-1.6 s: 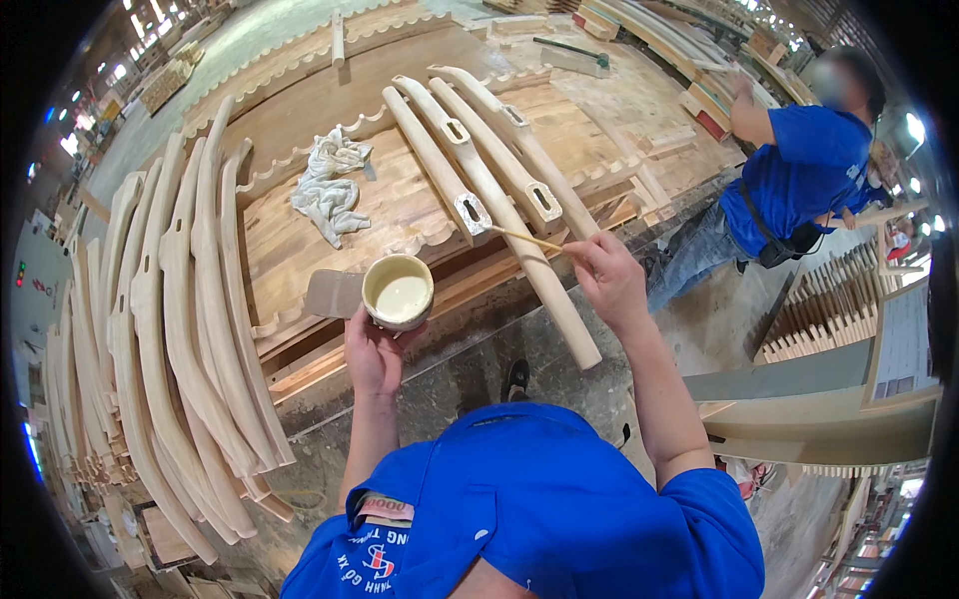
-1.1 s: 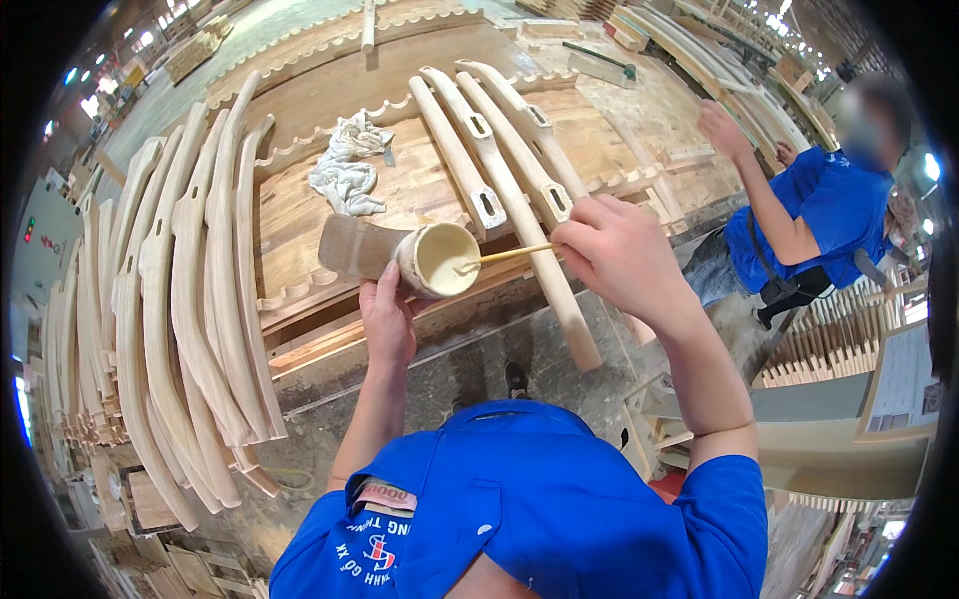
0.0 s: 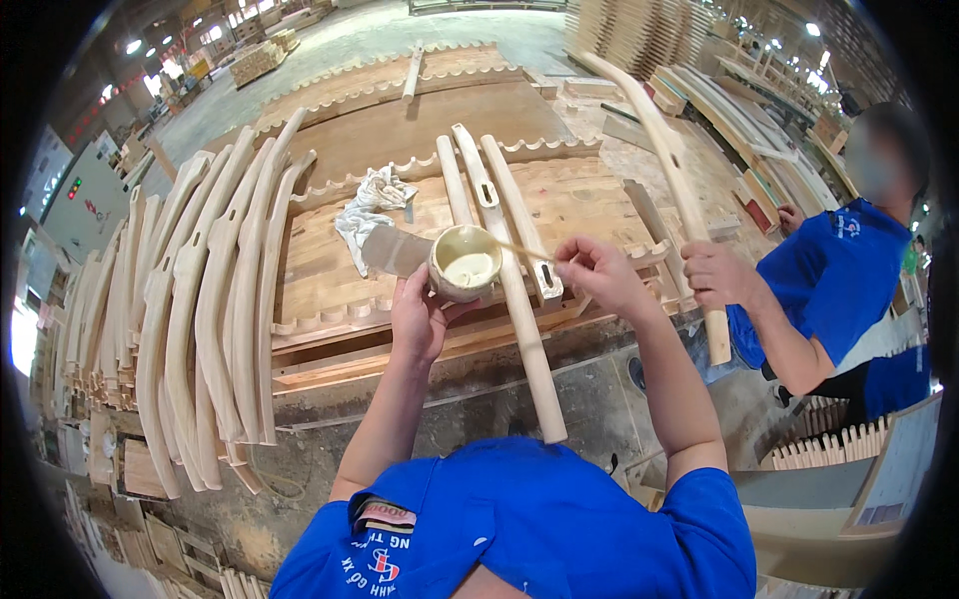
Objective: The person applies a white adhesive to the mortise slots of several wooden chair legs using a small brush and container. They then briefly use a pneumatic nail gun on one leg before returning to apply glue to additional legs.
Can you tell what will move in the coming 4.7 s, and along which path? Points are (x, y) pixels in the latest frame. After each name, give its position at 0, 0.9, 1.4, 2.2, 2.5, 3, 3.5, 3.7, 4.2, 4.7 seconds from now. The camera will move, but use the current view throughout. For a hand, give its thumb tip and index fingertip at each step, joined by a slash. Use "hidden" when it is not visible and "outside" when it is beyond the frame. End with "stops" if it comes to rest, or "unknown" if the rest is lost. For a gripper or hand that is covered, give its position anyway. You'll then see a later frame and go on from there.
glue cup: (465, 262) (404, 311) (405, 310) (396, 322) stops
thin glue brush: (524, 252) (511, 185) (523, 190) (509, 198) (518, 202) (522, 181) (527, 194) (525, 186) (516, 183) (537, 197)
left hand: (422, 266)/(438, 254) (361, 332)/(380, 314) (362, 334)/(379, 315) (358, 344)/(375, 324) (356, 347)/(374, 327) (357, 343)/(376, 323) (353, 348)/(371, 329) (352, 347)/(371, 329) (353, 346)/(371, 327) (354, 335)/(369, 321)
right hand: (560, 263)/(555, 262) (544, 179)/(547, 180) (560, 186)/(561, 190) (546, 187)/(548, 188) (552, 189)/(554, 189) (553, 181)/(558, 184) (560, 193)/(565, 190) (559, 189)/(564, 188) (546, 182)/(552, 182) (570, 201)/(569, 195)

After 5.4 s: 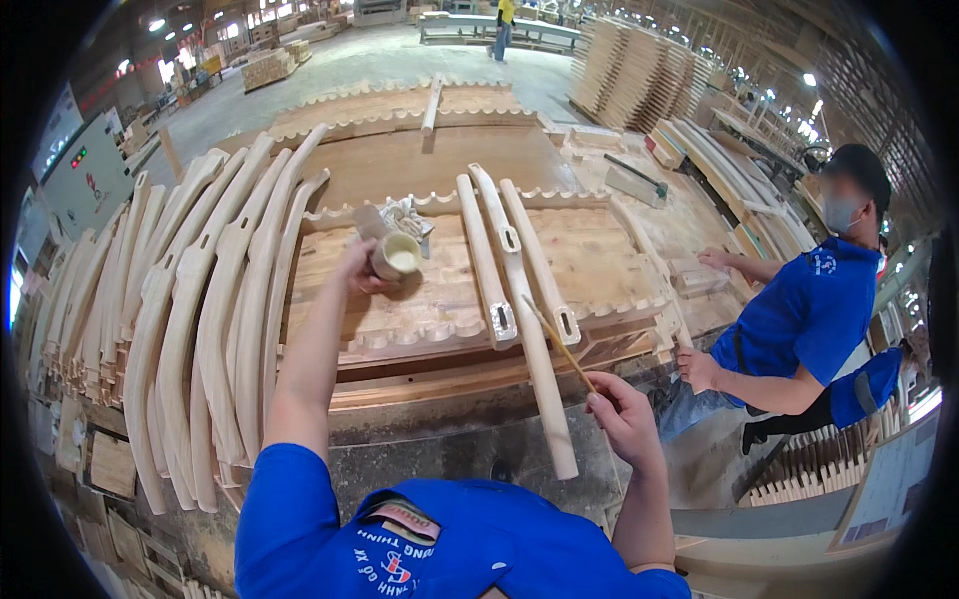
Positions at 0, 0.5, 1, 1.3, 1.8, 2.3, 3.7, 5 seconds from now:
glue cup: (397, 255) (433, 226) (374, 244) stops
thin glue brush: (560, 344) (546, 361) (478, 332) (423, 290) (397, 288) stops
white rag: (402, 220) (354, 240) (322, 247) (343, 253) stops
long curved wooden chair leg: hidden hidden hidden hidden hidden hidden (339, 280) (659, 305)
long curved wooden chair leg: hidden hidden hidden hidden hidden hidden (245, 285) (606, 283)
left hand: (383, 237)/(396, 246) (421, 209)/(429, 214) (364, 225)/(366, 230) (375, 224)/(374, 226) (332, 211)/(330, 208) (305, 204)/(306, 181) (257, 356)/(253, 338) (618, 403)/(576, 354)
right hand: (593, 396)/(587, 376) (572, 413)/(568, 394) (512, 389)/(508, 360) (449, 334)/(450, 315) (420, 298)/(413, 290) (434, 340)/(450, 326) (331, 319)/(313, 332) (688, 380)/(665, 373)

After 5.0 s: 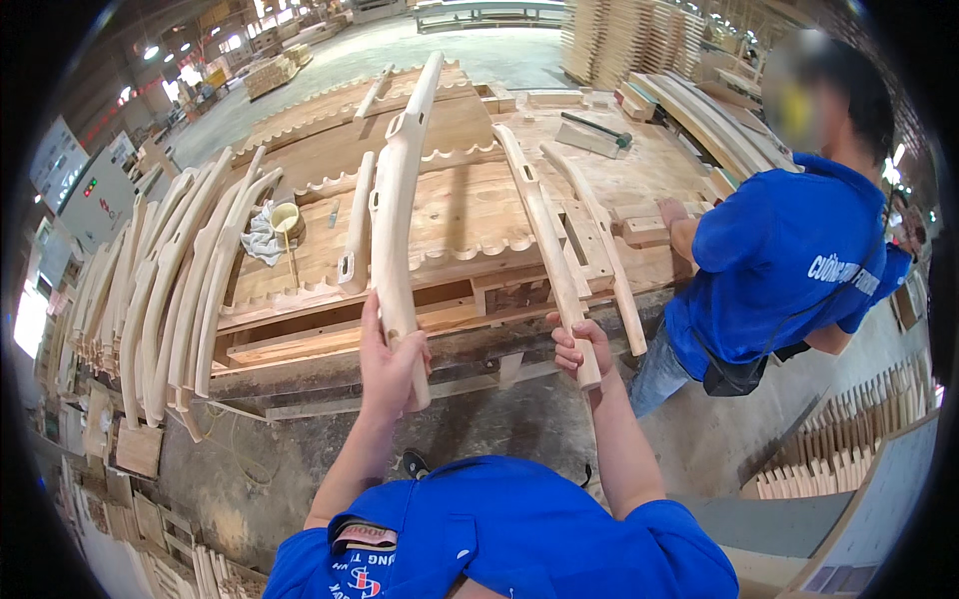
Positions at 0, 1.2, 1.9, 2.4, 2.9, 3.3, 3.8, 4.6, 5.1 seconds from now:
short wooden chair leg: (358, 219) (358, 219) (358, 219) (358, 219) (366, 218) (376, 205) (416, 194) (453, 194) (450, 191)
long curved wooden chair leg: (383, 259) (383, 259) (383, 259) (384, 272) (417, 254) (576, 233) (516, 256) (519, 242) (519, 242)
long curved wooden chair leg: (394, 217) (470, 96) (488, 221) (491, 243) stops
left hand: (418, 338)/(379, 289) (145, 388)/(151, 361) (265, 338)/(278, 329) (312, 256)/(321, 248) (368, 218)/(379, 231) (382, 215)/(382, 213) (428, 200)/(425, 190) (470, 197)/(468, 200) (382, 204)/(367, 182)
right hand: (576, 325)/(548, 317) (502, 173)/(525, 156) (505, 284)/(524, 265) (390, 368)/(419, 331) (413, 393)/(429, 348) (558, 398)/(573, 340) (531, 361)/(529, 335) (587, 412)/(593, 381) (530, 414)/(533, 408)

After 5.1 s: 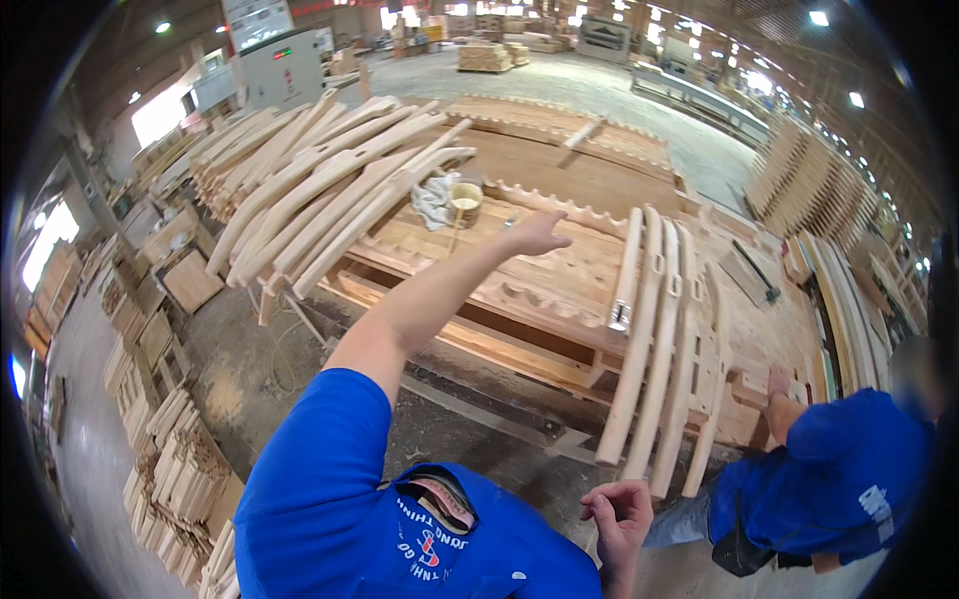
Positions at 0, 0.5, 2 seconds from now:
long curved wooden chair leg: hidden (308, 186) (464, 223)
left hand: (569, 242)/(563, 213) (258, 241)/(256, 229) (333, 365)/(346, 352)
right hand: (596, 498)/(602, 494) (416, 371)/(413, 363) (473, 352)/(473, 340)

